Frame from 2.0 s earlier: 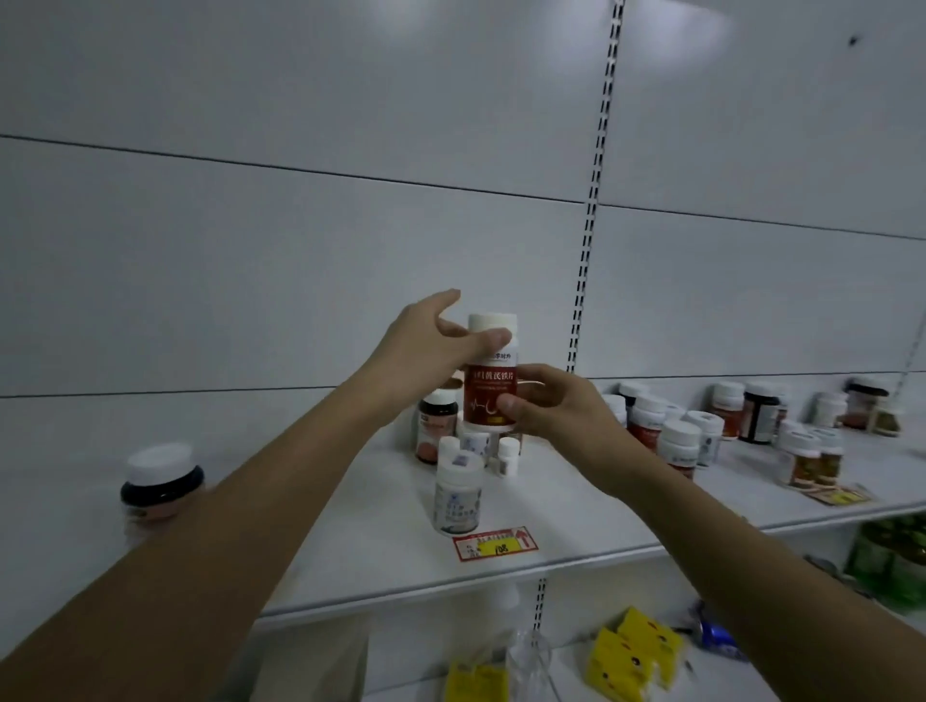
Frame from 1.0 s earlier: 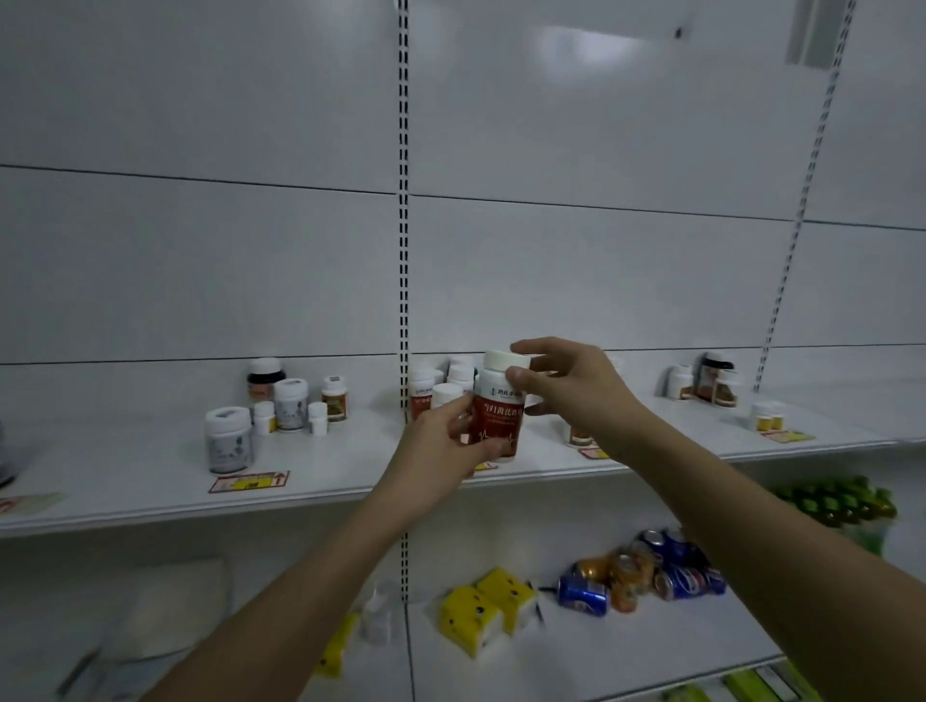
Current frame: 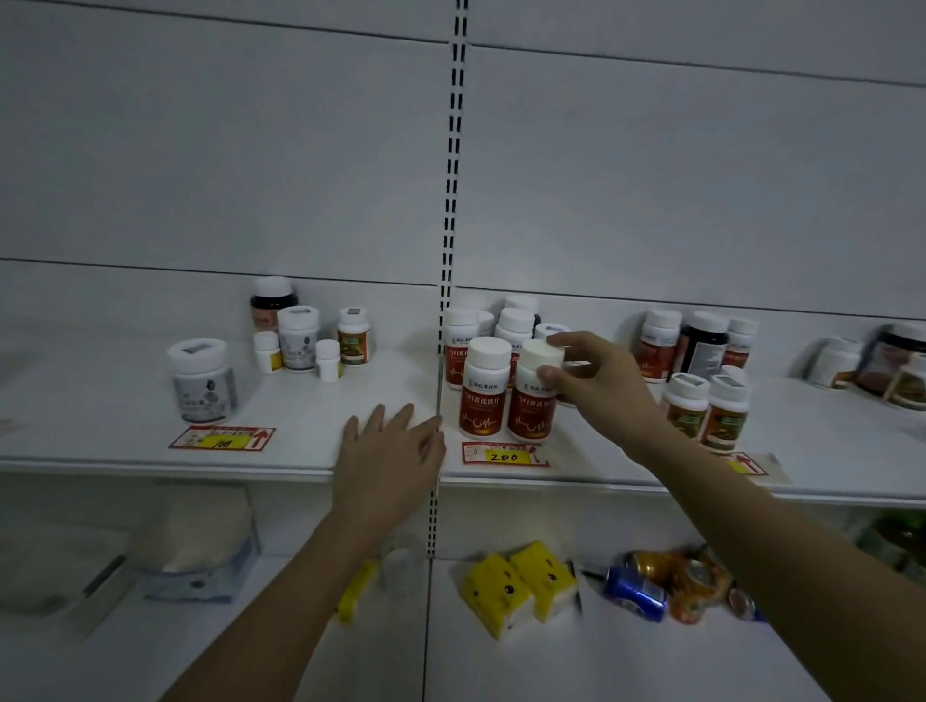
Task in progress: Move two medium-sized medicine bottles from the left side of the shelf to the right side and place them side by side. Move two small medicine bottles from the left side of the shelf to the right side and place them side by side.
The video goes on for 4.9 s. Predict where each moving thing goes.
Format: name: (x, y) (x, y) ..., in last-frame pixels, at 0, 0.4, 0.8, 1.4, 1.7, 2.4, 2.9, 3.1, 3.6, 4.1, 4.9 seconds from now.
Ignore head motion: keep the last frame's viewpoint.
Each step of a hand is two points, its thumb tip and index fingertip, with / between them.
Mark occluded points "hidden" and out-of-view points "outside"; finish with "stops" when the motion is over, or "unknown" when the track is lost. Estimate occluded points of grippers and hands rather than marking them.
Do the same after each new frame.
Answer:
small white bottle with yellow label: (268, 352) (268, 352) (268, 352) (268, 352) (268, 352) (257, 345) (252, 253) (293, 214) (700, 275) outside outside
small white bottle with yellow label: (328, 360) (328, 360) (328, 360) (328, 360) (328, 360) (333, 365) (337, 306) (366, 261) (828, 277) outside outside
left hand: (436, 433)/(437, 409) (437, 433)/(436, 410) (339, 325)/(344, 313) (170, 296)/(181, 276) (212, 310)/(227, 295) (261, 352)/(271, 334) (251, 246)/(261, 231) (296, 201)/(310, 186) (709, 247)/(738, 221) outside outside
right hand: (545, 369)/(547, 339) (547, 367)/(548, 331) (532, 244)/(514, 262) (303, 286)/(304, 295) (319, 318)/(322, 316) (318, 357)/(338, 345) (332, 294)/(336, 286) (364, 242)/(367, 238) (810, 222)/(791, 229) outside outside

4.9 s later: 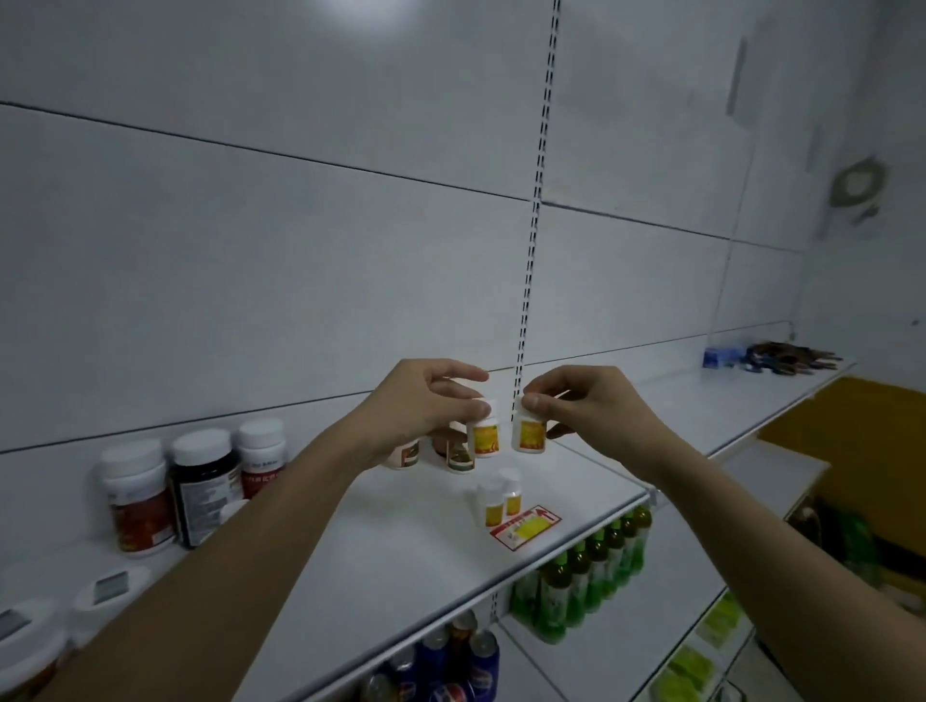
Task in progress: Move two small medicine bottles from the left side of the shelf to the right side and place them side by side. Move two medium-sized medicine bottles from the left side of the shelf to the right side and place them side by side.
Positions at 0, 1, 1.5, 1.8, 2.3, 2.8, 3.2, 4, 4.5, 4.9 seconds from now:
small white bottle with yellow label: (483, 428) (467, 428) (469, 459) (475, 472) (474, 478) (485, 475) (484, 474) hidden hidden hidden
small white bottle with yellow label: (530, 426) (541, 447) (535, 481) (512, 487) (512, 487) (512, 487) (512, 487) hidden hidden hidden
left hand: (488, 409)/(490, 379) (457, 416)/(447, 390) (460, 452)/(448, 425) (468, 468)/(455, 442) (456, 470)/(458, 457) (463, 471)/(464, 458) (408, 427)/(415, 423) unknown
right hand: (524, 397)/(524, 399) (527, 435)/(524, 426) (525, 471)/(520, 457) (528, 463)/(512, 462) (526, 468)/(509, 464) (526, 467)/(510, 464) (492, 397)/(480, 406) unknown

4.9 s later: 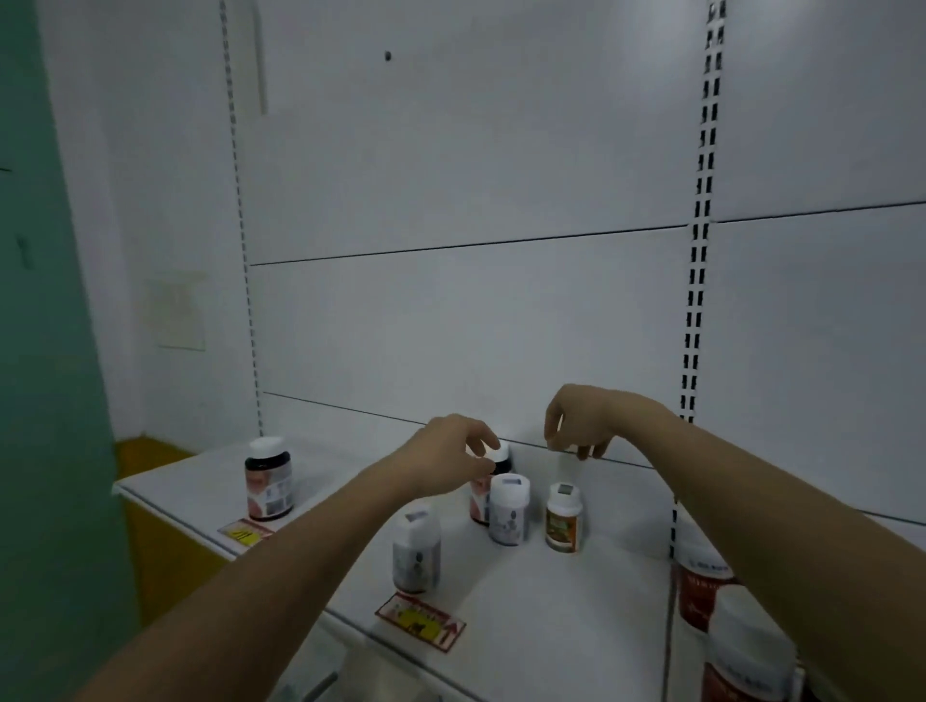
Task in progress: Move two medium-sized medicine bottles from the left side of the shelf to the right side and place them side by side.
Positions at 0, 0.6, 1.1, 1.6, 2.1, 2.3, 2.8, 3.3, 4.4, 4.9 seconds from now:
white medicine bottle with gray-white label: (508, 510) (507, 510) (504, 505) (457, 447) (432, 461) (427, 495) (454, 549) (462, 564) stops
white bottle with orange and green label: (564, 518) (552, 515) (540, 512) (526, 485) (477, 497) (465, 518) (470, 555) (460, 554) outside hidden
left hand: (493, 461)/(499, 446) (512, 505)/(537, 476) (512, 495)/(530, 461) (463, 411)/(485, 390) (426, 435)/(455, 411) (429, 472)/(450, 445) (460, 546)/(483, 501) (464, 557)/(489, 508) outside/(634, 676) unknown
right hand: (551, 443)/(553, 443) (566, 499)/(561, 484) (547, 502)/(552, 482) (551, 453)/(540, 420) (521, 451)/(501, 423) (502, 464)/(503, 440) (498, 504)/(503, 484) (490, 510)/(494, 488) (654, 677)/(617, 607) unknown

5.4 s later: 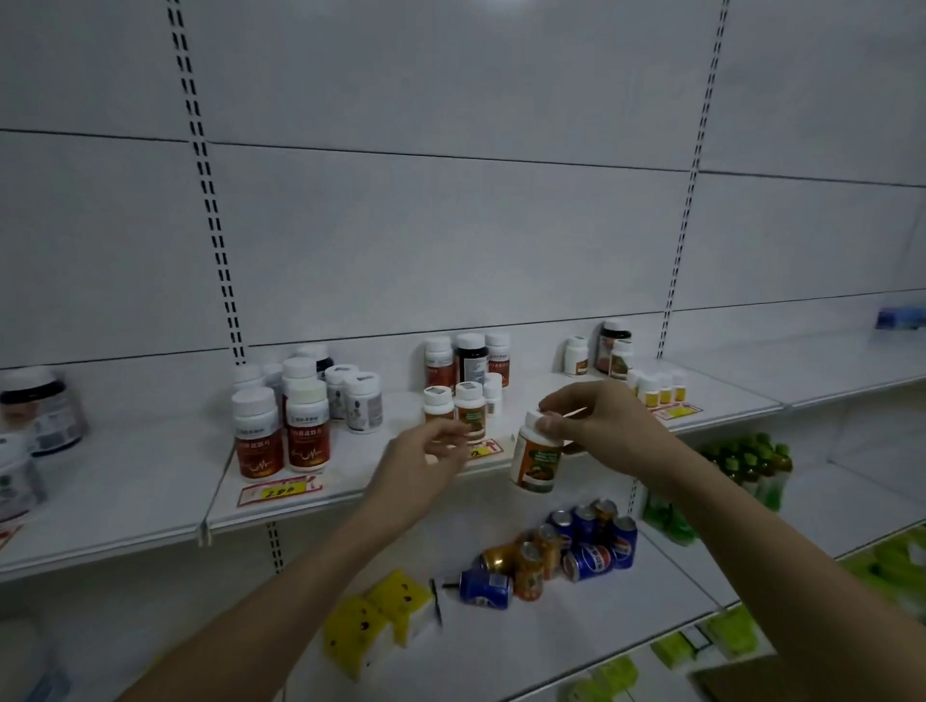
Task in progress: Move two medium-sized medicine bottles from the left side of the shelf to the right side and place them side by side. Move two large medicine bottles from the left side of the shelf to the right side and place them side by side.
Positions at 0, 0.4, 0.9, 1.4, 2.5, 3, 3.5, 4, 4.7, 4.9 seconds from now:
white bottle with orange and green label: (538, 452) (520, 397) (496, 407) (501, 406) (470, 422) hidden hidden hidden hidden hidden
dark bottle with pink label and white cap: (39, 411) (39, 411) (39, 411) (39, 411) (39, 411) (39, 411) (39, 411) (27, 413) outside outside
left hand: (466, 448)/(469, 427) (417, 434)/(419, 427) (416, 433)/(416, 433) (406, 438)/(414, 430) outside outside outside outside outside outside
right hand: (539, 415)/(535, 406) (517, 373)/(512, 365) (496, 394)/(491, 381) (512, 381)/(505, 371) (129, 407)/(172, 420) outside outside/(31, 363) outside/(33, 373) outside outside

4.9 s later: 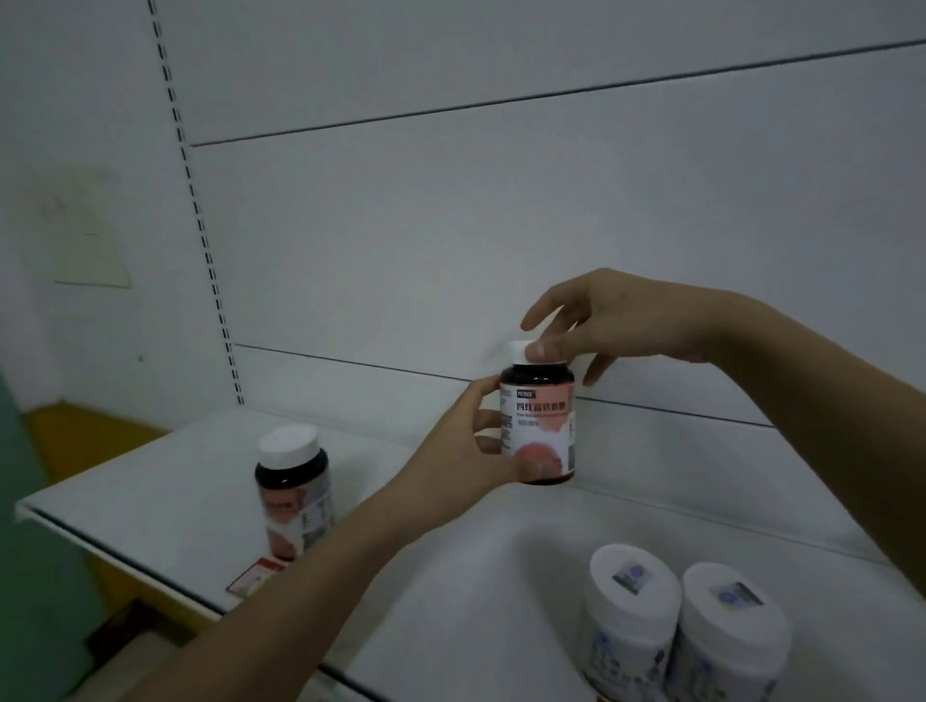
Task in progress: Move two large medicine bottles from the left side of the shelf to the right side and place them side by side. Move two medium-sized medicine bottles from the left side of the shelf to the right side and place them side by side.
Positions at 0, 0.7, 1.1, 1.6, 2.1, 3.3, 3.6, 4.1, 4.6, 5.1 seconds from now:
dark bottle with pink label and white cap: (538, 414) (384, 394) (372, 457) (352, 507) (362, 515) (366, 514) (366, 514) (366, 514) (366, 514) hidden
left hand: (550, 463)/(521, 377) (276, 341)/(290, 293) (296, 477)/(316, 460) (301, 479)/(326, 459) (259, 529)/(309, 489) (217, 421)/(269, 394) (295, 526)/(346, 471) unknown
right hand: (528, 349)/(522, 332) (364, 326)/(373, 316) (338, 389)/(364, 374) (323, 464)/(333, 435) (326, 473)/(347, 442) (310, 447)/(344, 439) (416, 576)/(464, 585) unknown

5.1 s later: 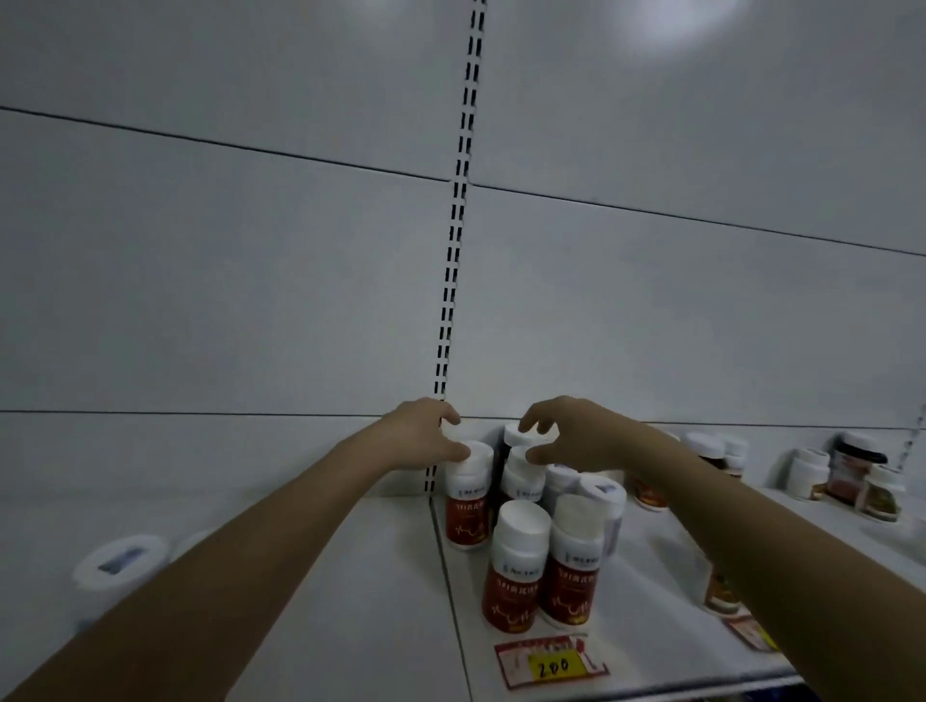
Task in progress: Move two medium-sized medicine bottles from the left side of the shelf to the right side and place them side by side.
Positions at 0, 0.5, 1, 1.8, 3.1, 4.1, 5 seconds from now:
white medicine bottle with red label: (467, 495) (474, 493) (501, 392) (595, 429) (493, 467) (501, 496) (501, 494)
white medicine bottle with red label: (522, 481) (525, 486) (592, 407) (726, 450) (603, 428) (573, 469) (560, 505)
left hand: (469, 449)/(460, 417) (491, 473)/(485, 443) (513, 363)/(493, 337) (606, 375)/(582, 353) (506, 438)/(495, 413) (518, 492)/(509, 463) (520, 469)/(513, 454)
right hand: (523, 450)/(518, 426) (525, 476)/(506, 443) (581, 367)/(560, 346) (716, 389)/(662, 375) (594, 380)/(584, 360) (557, 432)/(550, 413) (547, 466)/(538, 468)

